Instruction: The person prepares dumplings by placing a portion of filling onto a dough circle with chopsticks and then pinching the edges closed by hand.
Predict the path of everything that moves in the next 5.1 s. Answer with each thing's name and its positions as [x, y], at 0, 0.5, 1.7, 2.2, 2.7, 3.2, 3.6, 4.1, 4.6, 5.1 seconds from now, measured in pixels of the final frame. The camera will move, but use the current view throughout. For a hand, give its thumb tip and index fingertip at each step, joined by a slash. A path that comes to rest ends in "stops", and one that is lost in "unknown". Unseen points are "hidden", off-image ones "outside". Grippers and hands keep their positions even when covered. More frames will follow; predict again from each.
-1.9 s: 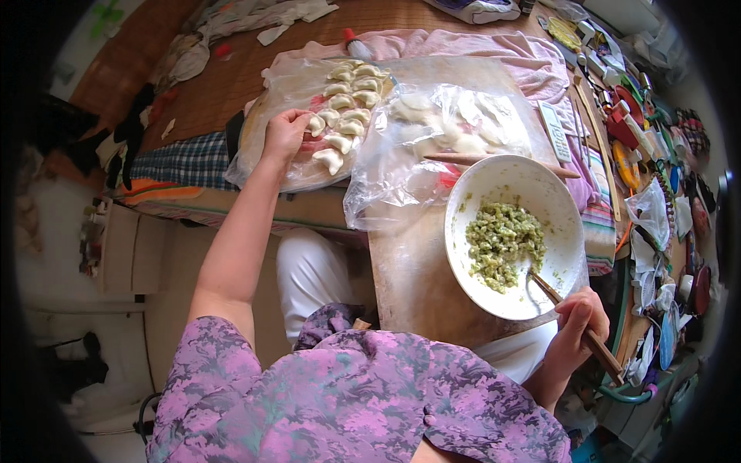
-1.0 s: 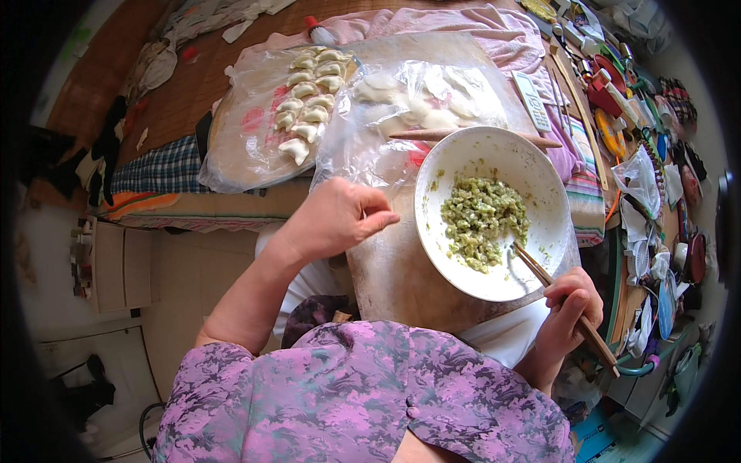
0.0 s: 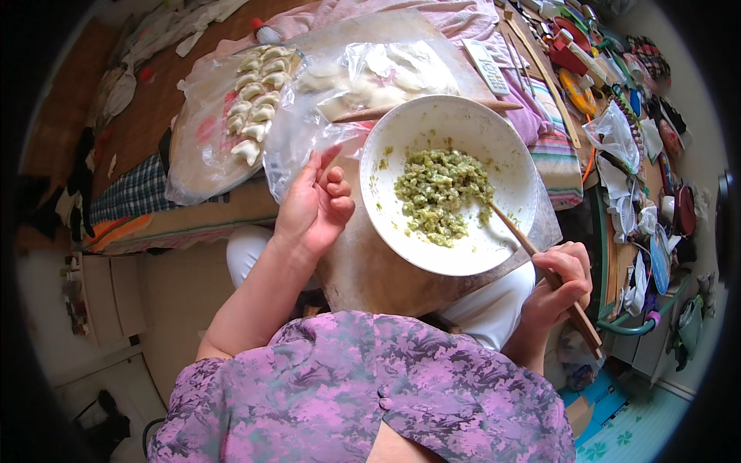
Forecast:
pair of wooden chopsticks: [544, 273] [537, 265] [491, 235] stops
tapered wooden rolling pin: [394, 111] [394, 111] [394, 111] [394, 111] [394, 111] [401, 107] [411, 105] [425, 96] stops
left hand: [308, 151]/[334, 149] [301, 145]/[316, 138] [306, 161]/[324, 153] [317, 136]/[330, 121] [318, 134]/[323, 119] [330, 106]/[320, 85] [338, 110]/[320, 83] [343, 111]/[324, 85] [332, 98]/[319, 82] [330, 109]/[322, 92]
right hand: [582, 286]/[537, 253] [579, 263]/[536, 261] [536, 261]/[526, 228] [530, 132]/[519, 110] [500, 108]/[483, 95] [491, 125]/[488, 106] [484, 123]/[482, 108] stops

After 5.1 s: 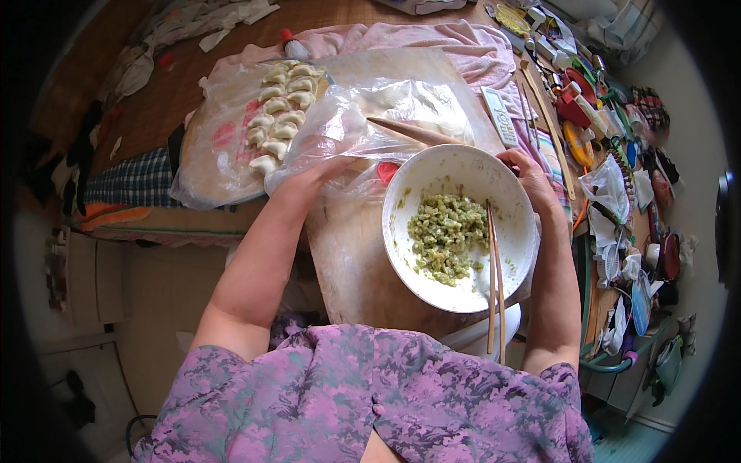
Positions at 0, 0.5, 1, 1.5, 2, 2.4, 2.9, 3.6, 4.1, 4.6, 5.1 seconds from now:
tapered wooden rolling pin: [445, 141] [448, 141] [450, 141] [452, 140] [425, 150] stops
dough wrapper: hidden [358, 187] [357, 189] [354, 190] [356, 191] [356, 191] [356, 191] [350, 190] [349, 188] [330, 179] [348, 204]
left hand: [359, 139]/[351, 120] [350, 178]/[347, 160] [349, 193]/[348, 170] [349, 224]/[351, 186] [350, 169]/[344, 151] [342, 176]/[342, 155] [345, 214]/[339, 179] [329, 210]/[332, 200] [320, 194]/[321, 189] [308, 177]/[311, 174] [328, 208]/[330, 204]
right hand: [492, 178]/[495, 163] [516, 179]/[517, 161] [540, 241]/[543, 218] [519, 188]/[519, 173] [508, 180]/[505, 167] [514, 182]/[510, 162] [537, 263]/[543, 243] [486, 307]/[504, 275] [558, 210]/[569, 187] [525, 300]/[534, 274] [544, 299]/[546, 277]

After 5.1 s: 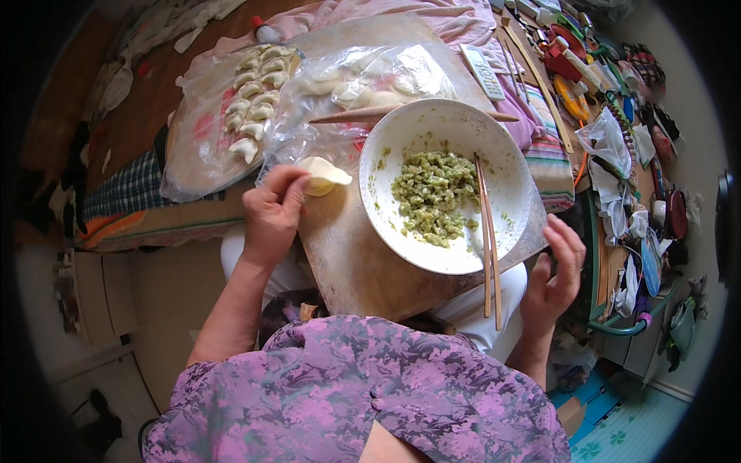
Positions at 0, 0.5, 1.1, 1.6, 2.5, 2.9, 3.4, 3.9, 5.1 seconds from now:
pair of wooden chopsticks: [487, 238] [487, 238] [487, 238] [487, 238] [487, 238] [487, 238] [512, 205] [535, 227] [539, 222]
dough wrapper: [325, 172] [359, 184] [378, 191] [380, 182] [417, 225] [385, 196] [354, 182] [361, 186] [396, 171]
left hand: [306, 179]/[308, 176] [314, 151]/[330, 153] [359, 185]/[371, 178] [336, 193]/[346, 185] [373, 218]/[407, 196] [370, 218]/[359, 198] [327, 161]/[353, 152] [343, 169]/[363, 149] [378, 152]/[409, 139]
right hand: [547, 255]/[545, 230] [410, 188]/[401, 141] [398, 184]/[421, 170] [427, 160]/[422, 156] [455, 245]/[442, 230] [526, 250]/[524, 218] [514, 220]/[517, 202] [586, 230]/[548, 231] [613, 222]/[582, 233]

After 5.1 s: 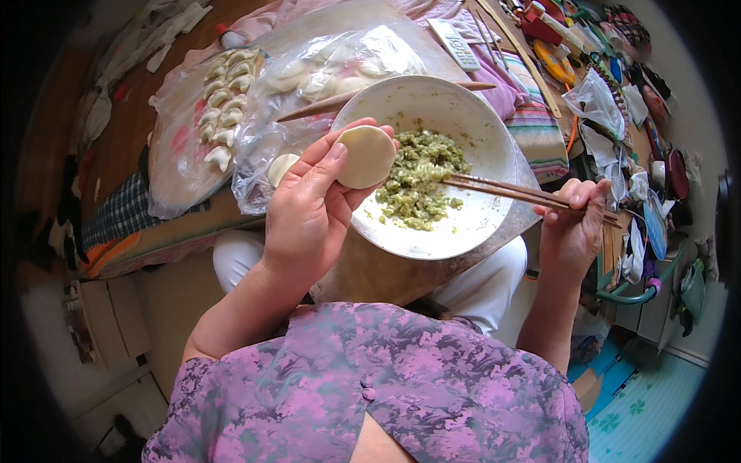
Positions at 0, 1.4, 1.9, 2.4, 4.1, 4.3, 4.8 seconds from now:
pair of wooden chopsticks: [530, 196] [530, 208] [531, 195] [525, 202] [521, 208] [520, 209] [518, 246]
dough wrapper: [364, 157] [431, 174] [440, 190] [440, 194] [431, 196] [424, 194] [415, 181]
left hand: [341, 141]/[375, 123] [399, 143]/[440, 142] [409, 157]/[451, 160] [410, 163]/[449, 163] [409, 167]/[448, 175] [401, 164]/[439, 169] [384, 143]/[430, 153]
right hand: [612, 190]/[580, 205] [634, 203]/[598, 218] [626, 198]/[594, 212] [617, 191]/[586, 209] [623, 196]/[586, 213] [630, 199]/[592, 214] [487, 237]/[497, 222]

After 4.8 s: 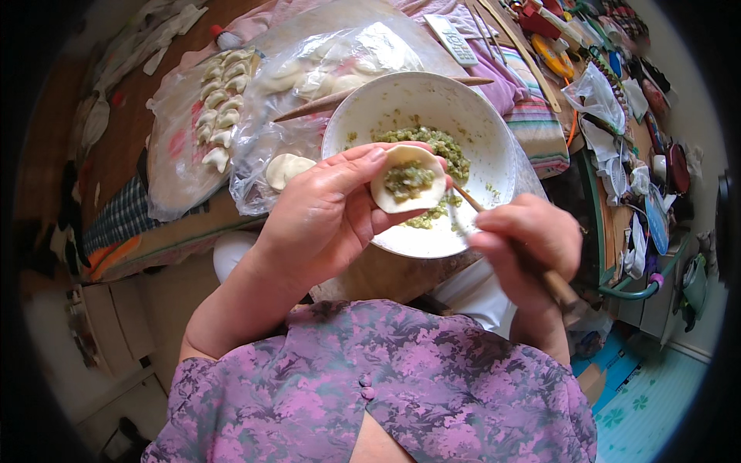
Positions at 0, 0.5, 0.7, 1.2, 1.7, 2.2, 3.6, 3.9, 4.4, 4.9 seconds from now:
pair of wooden chopsticks: [513, 245] [507, 250] [508, 250] [512, 242] [497, 265] [495, 265] [497, 276] [500, 270] [504, 262] [515, 255]
dough wrapper: [409, 179] [429, 201] [428, 204] [429, 207] [437, 214] [441, 218] [437, 243] [436, 246] [442, 238] [444, 210]
left hand: [375, 142]/[423, 150] [442, 220]/[458, 174] [446, 229]/[457, 176] [405, 199]/[434, 182] [421, 209]/[447, 191] [426, 226]/[452, 195] [418, 235]/[440, 221] [420, 230]/[434, 220] [420, 218]/[435, 210] [413, 200]/[430, 189]
right hand: [483, 235]/[493, 219] [452, 207]/[466, 198] [453, 206]/[469, 196] [450, 228]/[470, 203] [439, 237]/[468, 232] [437, 243]/[467, 238] [439, 249]/[475, 246] [438, 251]/[474, 249] [442, 244]/[476, 239] [453, 220]/[485, 231]

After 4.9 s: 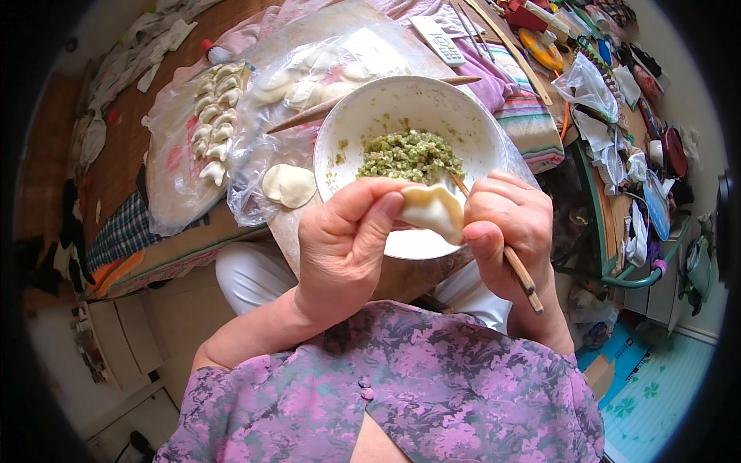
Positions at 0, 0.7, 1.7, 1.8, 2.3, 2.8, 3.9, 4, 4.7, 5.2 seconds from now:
pair of wooden chopsticks: [506, 250] [507, 242] [505, 238] [498, 232] [496, 221] [499, 224] [515, 209] [518, 208] [505, 207] [518, 200]
dough wrapper: [433, 211] [440, 186] [451, 246] [449, 249] [175, 157] [194, 167] stops
dough wrapper: [295, 188] [295, 188] [295, 188] [295, 188] [295, 188] [295, 188] [300, 192] [300, 190] [322, 186] [343, 183]
left hand: [401, 203]/[419, 191] [400, 193]/[425, 164] [426, 225]/[452, 199] [424, 230]/[451, 207] [171, 155]/[181, 149] [183, 153]/[185, 149] [294, 181]/[293, 172] [290, 181]/[289, 172] [298, 177]/[319, 161] [322, 177]/[337, 145]
right hand: [442, 219]/[475, 228] [444, 206]/[475, 221] [449, 218]/[486, 227] [449, 223]/[491, 226] [477, 209]/[491, 216] [493, 210]/[494, 217] [512, 174]/[503, 183] [505, 170]/[500, 183] [496, 178]/[484, 197] [543, 179]/[507, 190]

